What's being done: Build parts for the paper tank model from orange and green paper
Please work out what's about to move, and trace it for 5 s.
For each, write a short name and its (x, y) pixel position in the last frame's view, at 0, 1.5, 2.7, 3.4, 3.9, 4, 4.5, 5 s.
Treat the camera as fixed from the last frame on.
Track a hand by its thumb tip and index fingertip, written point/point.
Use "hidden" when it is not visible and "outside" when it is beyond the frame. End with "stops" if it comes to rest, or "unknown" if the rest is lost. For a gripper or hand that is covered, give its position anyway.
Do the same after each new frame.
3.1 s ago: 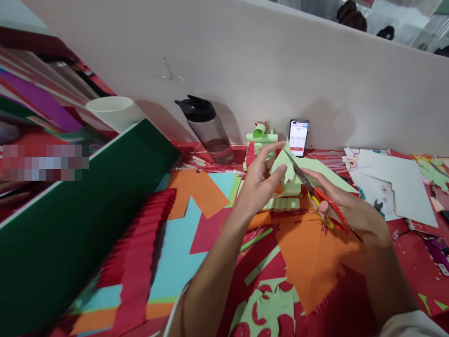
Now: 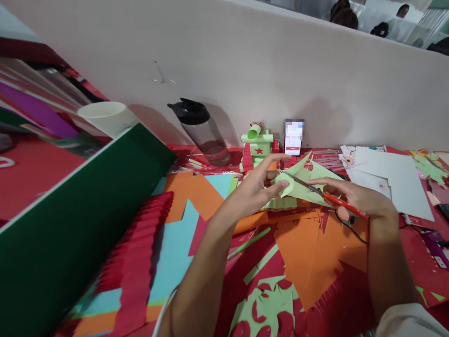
long light green paper sheet: (309, 182) (308, 182) (307, 181) (307, 182) (307, 188) (307, 189) stops
small light green paper disc: (285, 184) (284, 185) (283, 183) (283, 183) (283, 176) stops
left hand: (292, 180)/(291, 161) (292, 179)/(290, 160) (291, 177)/(290, 159) (291, 177)/(290, 160) (290, 170)/(283, 156) (290, 170)/(282, 157) (290, 171)/(282, 159) (286, 172)/(276, 163)
right hand: (328, 216)/(304, 186) (332, 214)/(305, 185) (327, 209)/(304, 183) (324, 208)/(303, 183) (320, 205)/(304, 179) (320, 205)/(304, 178) (315, 212)/(299, 178) (319, 203)/(302, 180)

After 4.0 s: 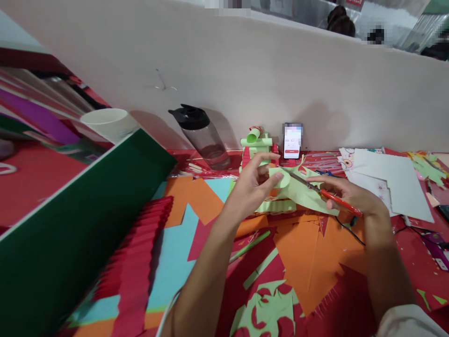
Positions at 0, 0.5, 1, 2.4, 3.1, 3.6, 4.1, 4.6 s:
scissors with red and yellow handles: (320, 191) (316, 190) (320, 191) hidden (345, 170) (341, 164) (310, 175) (318, 164)
long light green paper sheet: (305, 192) (304, 193) (306, 195) (312, 206) (310, 201) (306, 280) stops
small light green paper disc: (281, 179) (280, 180) (279, 179) (292, 206) (306, 237) (300, 216) (295, 199) (295, 176)
left hand: (288, 174)/(281, 161) (288, 174)/(280, 162) (284, 175)/(275, 166) (301, 205)/(292, 210) (309, 229)/(301, 236) (303, 233)/(305, 240) (301, 196)/(293, 193) (304, 185)/(291, 191)

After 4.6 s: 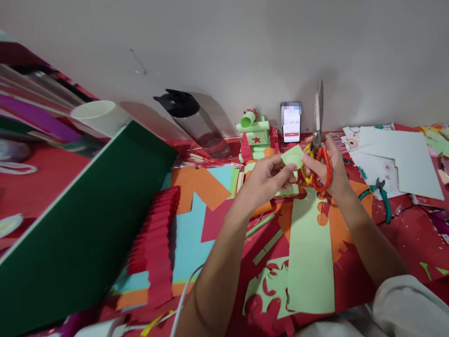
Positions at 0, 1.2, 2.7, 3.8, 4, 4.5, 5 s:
scissors with red and yellow handles: (317, 144) (287, 167) (289, 165) (292, 166) (293, 167) (298, 169) (299, 169)
small light green paper disc: (293, 159) (257, 139) (258, 141) (258, 143) (261, 147) (265, 152) (266, 152)
left hand: (302, 168)/(290, 175) (265, 141)/(270, 160) (265, 149)/(270, 163) (269, 145)/(267, 160) (272, 151)/(266, 165) (274, 157)/(262, 171) (274, 155)/(266, 170)
right hand: (298, 152)/(305, 139) (273, 181)/(274, 168) (277, 179)/(280, 169) (282, 179)/(283, 171) (285, 180)/(284, 171) (293, 184)/(291, 175) (293, 182)/(292, 174)

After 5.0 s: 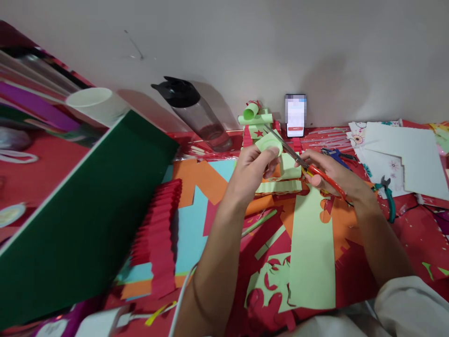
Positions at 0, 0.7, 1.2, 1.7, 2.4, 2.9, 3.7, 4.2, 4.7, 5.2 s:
left hand: (278, 150)/(270, 166) (277, 148)/(272, 162) (277, 148)/(274, 162) (278, 149)/(271, 164) (279, 148)/(270, 165) (281, 147)/(272, 164) (283, 144)/(267, 163) (285, 145)/(275, 158) (282, 140)/(268, 159) (282, 143)/(267, 162)

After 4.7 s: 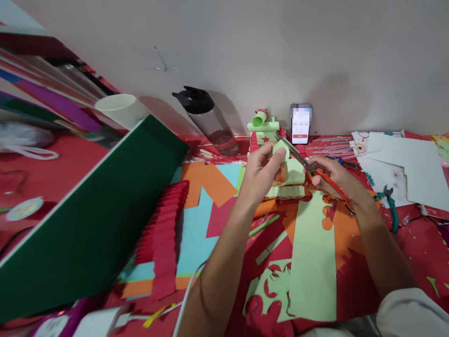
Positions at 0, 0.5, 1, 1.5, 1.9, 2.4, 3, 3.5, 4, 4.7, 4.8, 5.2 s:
scissors with red and yellow handles: (312, 169) (313, 171) (315, 168) (312, 171) (311, 172) (310, 172) (312, 173) (313, 175) (325, 174) (316, 231) stops
small light green paper disc: (281, 151) (281, 152) (284, 148) (277, 150) (276, 152) (280, 156) (280, 158) (281, 162) (283, 166) (289, 206) (292, 211) (297, 212)
left hand: (289, 147)/(274, 165) (289, 150)/(274, 167) (300, 158)/(290, 158) (288, 146)/(277, 163) (286, 149)/(276, 165) (290, 155)/(278, 170) (287, 156)/(277, 170) (289, 161)/(279, 174) (293, 165)/(289, 180) (297, 215)/(287, 225) (297, 221)/(283, 230) (300, 219)/(286, 228)
right hand: (301, 184)/(306, 174) (301, 185)/(307, 177) (306, 181)/(308, 173) (301, 185)/(305, 175) (301, 185)/(306, 177) (305, 184)/(304, 179) (304, 184)/(308, 180) (304, 187)/(308, 182) (317, 186)/(322, 182) (325, 242)/(315, 229) (321, 235)/(315, 224) (296, 213)/(296, 214)

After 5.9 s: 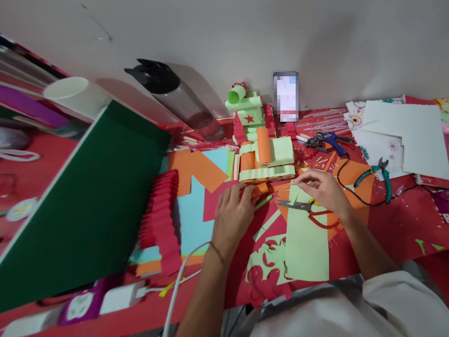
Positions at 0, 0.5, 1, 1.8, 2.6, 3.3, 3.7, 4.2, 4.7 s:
small light green paper disc: (295, 182) (298, 179) (300, 174) (286, 178) (285, 178) (283, 177) (283, 180) (261, 184) (255, 194)
orange paper tube: (257, 191) (274, 189) (285, 186) (280, 187) (278, 186) (276, 183) (277, 188) (283, 181) (279, 182)
left hand: (253, 197)/(254, 190) (281, 200)/(279, 182) (288, 193)/(287, 179) (292, 190)/(291, 175) (290, 188)/(288, 175) (287, 189)/(283, 165) (273, 186)/(282, 179) (254, 180)/(254, 181) (247, 192)/(251, 193)
right hand: (297, 183)/(293, 185) (302, 178)/(297, 176) (307, 177)/(301, 175) (294, 187)/(282, 181) (288, 188)/(280, 176) (289, 187)/(279, 177) (286, 189)/(281, 171) (287, 188)/(289, 165) (287, 189)/(289, 167)

